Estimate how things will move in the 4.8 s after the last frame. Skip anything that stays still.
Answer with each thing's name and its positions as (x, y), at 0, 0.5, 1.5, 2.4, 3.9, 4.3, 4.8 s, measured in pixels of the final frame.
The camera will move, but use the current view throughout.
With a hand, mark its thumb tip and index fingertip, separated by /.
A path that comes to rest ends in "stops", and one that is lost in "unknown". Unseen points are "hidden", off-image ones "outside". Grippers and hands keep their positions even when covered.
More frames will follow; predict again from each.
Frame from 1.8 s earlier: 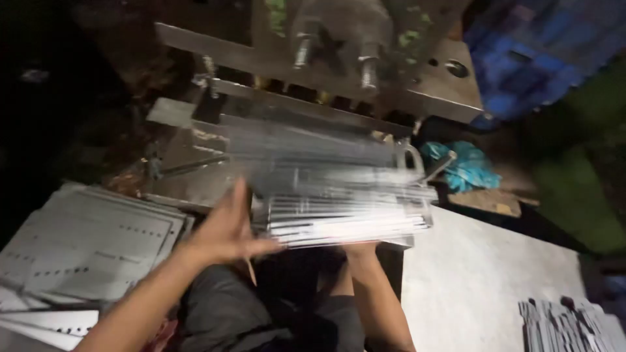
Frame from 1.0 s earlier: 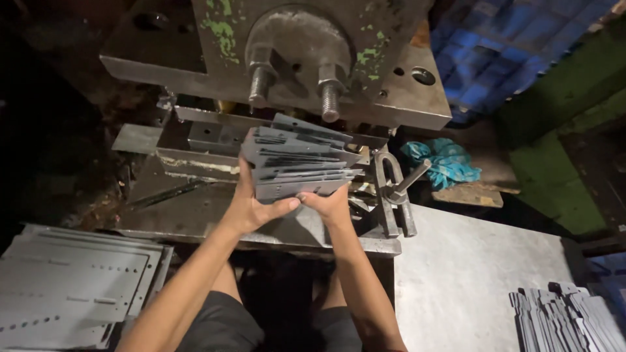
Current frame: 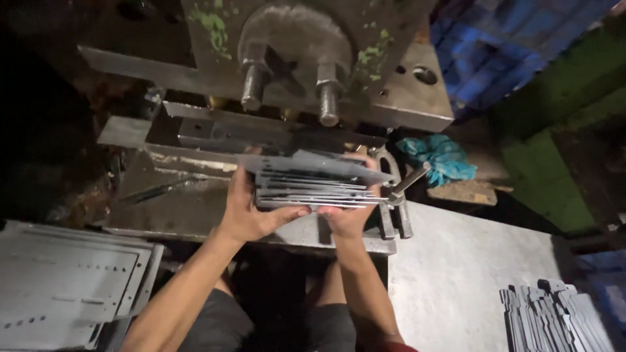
stack of grey perforated metal plates: (313, 181) (300, 174) (303, 177) (307, 177) (310, 186) (313, 182) (311, 181)
left hand: (302, 218)/(272, 158) (294, 217)/(238, 136) (293, 222)/(253, 135) (296, 220)/(250, 139) (269, 158)/(274, 142) (251, 176)/(280, 133) (274, 244)/(254, 132)
right hand: (322, 217)/(348, 161) (299, 204)/(347, 148) (308, 215)/(340, 149) (311, 217)/(338, 148) (310, 225)/(354, 151) (315, 209)/(367, 130) (311, 214)/(370, 137)

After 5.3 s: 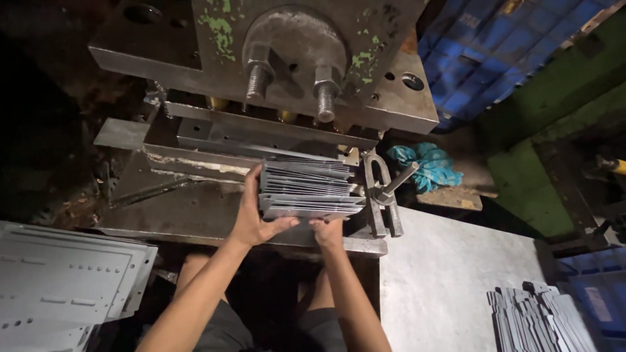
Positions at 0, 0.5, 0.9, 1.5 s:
stack of grey perforated metal plates: (308, 191) (240, 214) (223, 196) (200, 204)
left hand: (294, 221)/(265, 163) (255, 236)/(230, 217) (203, 214)/(208, 197) (163, 263)/(154, 250)
right hand: (306, 218)/(314, 197) (256, 214)/(280, 185) (237, 234)/(218, 196) (246, 252)/(217, 191)

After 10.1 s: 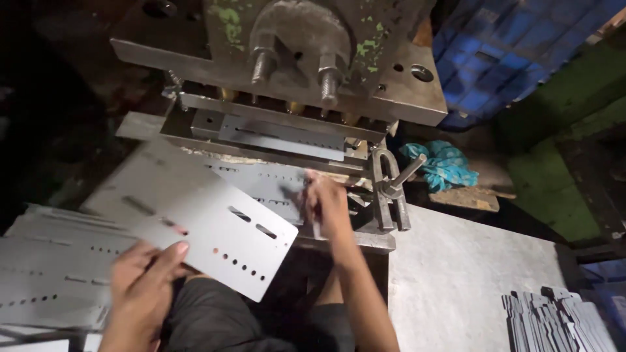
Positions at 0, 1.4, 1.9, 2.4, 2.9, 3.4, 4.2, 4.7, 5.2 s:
grey perforated metal plate: (282, 138) (257, 230) (292, 137) (295, 142) (300, 150) (348, 303) hidden hidden hidden
grey perforated metal plate: (194, 215) (289, 142) (303, 256) (298, 288) (242, 203) (276, 140) (276, 140) (343, 182) hidden
grey perforated metal plate: hidden hidden hidden hidden hidden hidden (197, 195) (196, 201) (281, 147)
left hand: (176, 253)/(175, 259) (216, 240)/(231, 218) (269, 139)/(275, 145) (303, 228)/(320, 238) (217, 210)/(223, 187) (283, 150)/(285, 158) (192, 218)/(199, 200) (200, 223)/(205, 211) (276, 157)/(278, 167)
right hand: (318, 184)/(308, 194) (325, 164)/(319, 160) (371, 255)/(358, 267) (361, 266)/(347, 270) (350, 163)/(336, 171) (424, 314)/(416, 312) (310, 226)/(309, 216) (373, 217)/(371, 218) unknown

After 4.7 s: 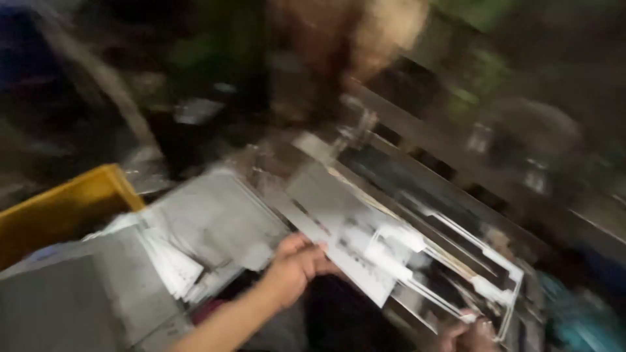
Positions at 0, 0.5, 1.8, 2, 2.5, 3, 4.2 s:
grey perforated metal plate: (445, 269) hidden outside stops
grey perforated metal plate: (344, 230) (422, 214) (429, 211) (429, 211) (389, 325) outside (420, 203)
grey perforated metal plate: hidden hidden (361, 219) (325, 206) (428, 210) (440, 204) (399, 332)
left hand: (321, 245)/(327, 237) (403, 218)/(398, 228) (334, 227)/(340, 220) (287, 230)/(289, 231) (406, 208)/(406, 219) (398, 303)/(426, 317) (403, 201)/(403, 214)

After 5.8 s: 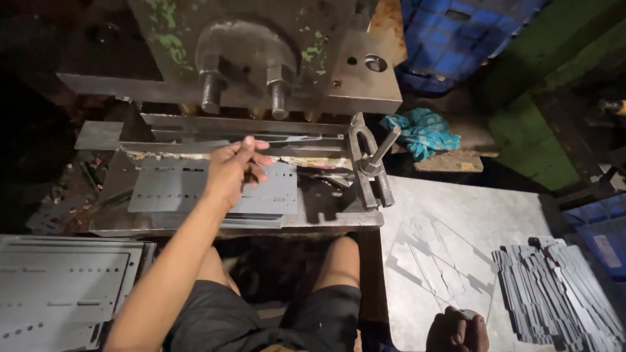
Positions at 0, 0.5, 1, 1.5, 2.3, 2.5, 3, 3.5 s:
grey perforated metal plate: (442, 264) (434, 263) (448, 260) (423, 257) stops
grey perforated metal plate: (259, 140) (259, 140) (248, 131) (239, 217) (429, 257) (417, 254) stops
grey perforated metal plate: hidden hidden hidden (214, 186) (214, 186) (212, 187) (208, 187) (232, 134)
left hand: (247, 137)/(260, 148) (250, 135)/(259, 149) (246, 139)/(258, 149) (230, 226)/(243, 235) (242, 213)/(251, 190) (245, 212)/(236, 167) (176, 202)/(200, 185) (225, 135)/(235, 146)
right hand: (479, 315)/(461, 339) (468, 312)/(450, 318) (490, 317)/(474, 318) (350, 260)/(335, 254) (472, 308)/(458, 300) (403, 315)/(415, 308) (266, 296)/(265, 282) (258, 308)/(259, 299)

